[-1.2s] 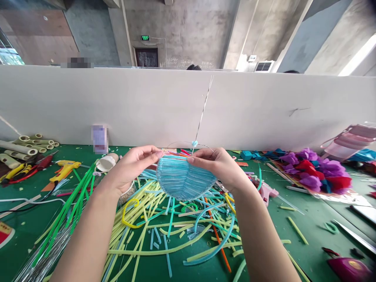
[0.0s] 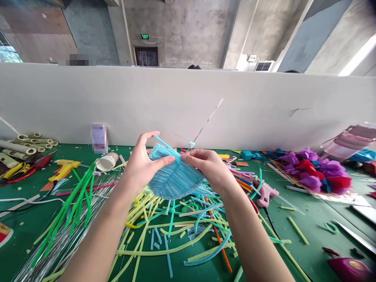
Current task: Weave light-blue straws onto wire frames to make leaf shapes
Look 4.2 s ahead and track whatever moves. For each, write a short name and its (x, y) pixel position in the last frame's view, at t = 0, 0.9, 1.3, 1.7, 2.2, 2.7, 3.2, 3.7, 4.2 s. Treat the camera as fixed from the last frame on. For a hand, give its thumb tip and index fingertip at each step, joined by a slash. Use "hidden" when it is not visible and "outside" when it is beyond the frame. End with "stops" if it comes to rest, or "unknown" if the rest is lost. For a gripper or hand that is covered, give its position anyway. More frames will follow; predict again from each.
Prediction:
left hand: (176, 157)/(159, 132) (175, 151)/(159, 131) (172, 147)/(155, 128) (167, 143)/(162, 140) (162, 140)/(161, 137) (159, 141)/(160, 137) (160, 147)/(164, 139) (156, 141)/(157, 145) (162, 146)/(164, 149)

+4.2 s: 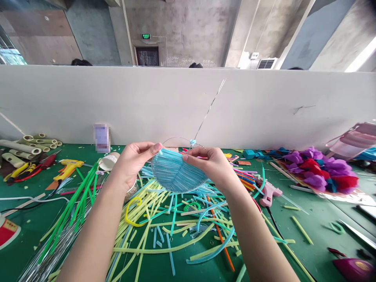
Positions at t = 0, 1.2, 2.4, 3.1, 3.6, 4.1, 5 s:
light-blue woven leaf on wire frame: (177, 172) (177, 172) (176, 170) (176, 171) (163, 162) (164, 161) (176, 160)
light-blue straw: (170, 152) (169, 149) (168, 150) (167, 149) (157, 143) (158, 142) (203, 149)
left hand: (164, 145)/(165, 148) (175, 149)/(175, 149) (168, 147)/(166, 151) (177, 153)/(175, 150) (162, 148)/(158, 148) (163, 148)/(158, 147) (184, 161)/(189, 148)
right hand: (183, 156)/(184, 160) (182, 157)/(184, 157) (180, 155)/(183, 158) (179, 158)/(181, 157) (189, 150)/(183, 159) (188, 157)/(188, 159) (202, 140)/(200, 143)

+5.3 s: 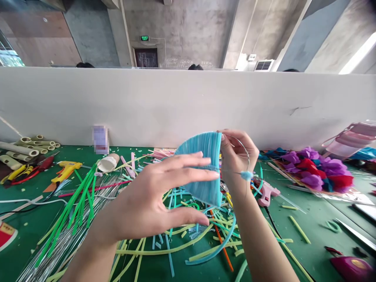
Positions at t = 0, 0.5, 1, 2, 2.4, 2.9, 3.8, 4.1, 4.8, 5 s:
light-blue woven leaf on wire frame: (203, 166) (183, 202) (169, 170) (173, 169) (174, 168) (163, 172) (166, 181) (166, 182) (162, 183) (158, 177)
light-blue straw: (219, 153) (195, 176) (141, 128) (147, 135) (150, 138) (148, 133) (166, 149) (174, 165) (170, 160) (164, 158)
left hand: (205, 208)/(216, 167) (190, 167)/(189, 163) (167, 145)/(165, 147) (176, 147)/(168, 145) (172, 144)/(172, 146) (177, 154)/(173, 159) (184, 172)/(188, 169) (184, 172)/(187, 168) (168, 149)/(164, 156) (163, 145)/(158, 149)
right hand: (218, 135)/(218, 134) (186, 153)/(186, 151) (196, 144)/(194, 138) (181, 149)/(182, 153) (180, 150)/(181, 152) (187, 149)/(189, 150) (184, 164)/(177, 165) (184, 164)/(179, 166) (185, 153)/(181, 145) (185, 153)/(180, 146)

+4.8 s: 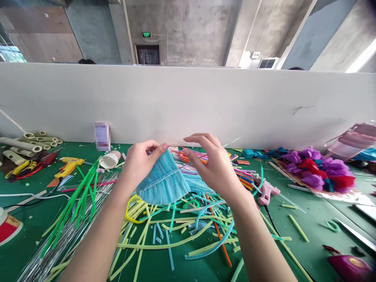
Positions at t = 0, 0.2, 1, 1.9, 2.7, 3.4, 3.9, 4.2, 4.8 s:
light-blue woven leaf on wire frame: (163, 180) (159, 174) (167, 174) (174, 146) (173, 146) (137, 142) (128, 140) (133, 139) (136, 138)
yellow-handled scissors: hidden hidden (238, 200) (238, 200) (238, 200) (238, 200) (238, 200) (231, 194) (257, 197)
light-blue straw: (171, 157) (166, 155) hidden (186, 140) (183, 138) (142, 128) (138, 126) (147, 128) (149, 127)
left hand: (169, 146)/(165, 154) (165, 143)/(160, 147) (173, 145)/(170, 150) (168, 137)/(171, 134) (163, 132)/(168, 136) (123, 138)/(131, 131) (122, 133)/(124, 127) (127, 132)/(129, 124) (131, 134)/(131, 124)
right hand: (186, 151)/(182, 142) (187, 150)/(182, 144) (178, 159)/(175, 160) (192, 148)/(185, 151) (184, 150)/(183, 152) (176, 181)/(171, 172) (240, 211)/(241, 200) (234, 197)/(231, 184) (244, 200)/(251, 195)

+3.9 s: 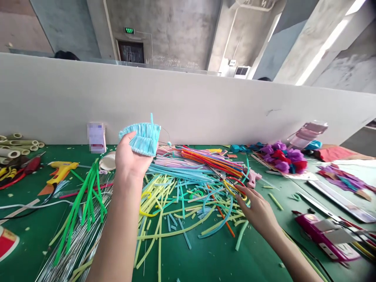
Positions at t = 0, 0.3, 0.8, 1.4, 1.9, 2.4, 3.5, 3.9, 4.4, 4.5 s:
light-blue woven leaf on wire frame: (143, 139) (148, 137) (152, 136) (153, 137) (158, 138) (157, 142) (153, 141) (154, 140) stops
yellow-handled scissors: (231, 189) (227, 182) (250, 181) (228, 181) (186, 173) (182, 177) (183, 176) stops
light-blue straw: (152, 125) (162, 127) (164, 126) (168, 130) (169, 131) (170, 138) (167, 135) (169, 132) stops
left hand: (138, 132)/(139, 126) (144, 131)/(144, 124) (148, 133)/(146, 124) (148, 131)/(150, 124) (150, 130)/(155, 124) (146, 131)/(153, 125) (142, 132)/(146, 126) (143, 131)/(147, 124) (146, 130)/(150, 124) (146, 131)/(150, 125)
right hand: (237, 194)/(236, 186) (230, 184)/(226, 174) (241, 184)/(245, 180) (214, 191)/(222, 174) (180, 185)/(185, 168) (175, 192)/(182, 172) (179, 184)/(190, 175) stops

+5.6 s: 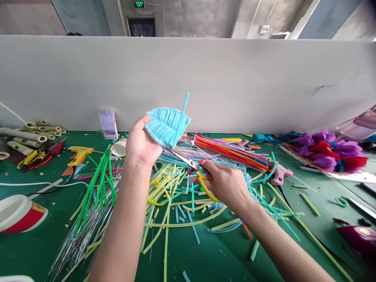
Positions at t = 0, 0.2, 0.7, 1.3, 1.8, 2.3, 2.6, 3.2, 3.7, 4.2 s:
light-blue woven leaf on wire frame: (167, 127) (167, 127) (164, 126) (166, 131) (169, 129) (158, 125) (160, 122) (189, 136) (193, 139) (196, 138)
yellow-handled scissors: (198, 168) (198, 167) (194, 172) (187, 178) (187, 176) (219, 149) (221, 159) (231, 172) stops
light-blue straw: (183, 113) (183, 113) (178, 115) (185, 128) (188, 122) hidden hidden hidden hidden hidden
left hand: (151, 115)/(157, 107) (151, 115)/(157, 107) (151, 114)/(157, 106) (158, 118)/(165, 112) (159, 117)/(168, 111) (145, 113)/(151, 108) (143, 105)/(143, 107) (175, 116)/(178, 114) (180, 122)/(186, 113) (185, 123)/(187, 116)
right hand: (194, 173)/(205, 173) (194, 173)/(204, 171) (190, 177)/(201, 181) (180, 183)/(192, 182) (180, 178)/(190, 182) (205, 157)/(217, 154) (220, 161)/(231, 160) (224, 143)/(216, 151) (228, 145)/(220, 151) (214, 156)/(212, 152)

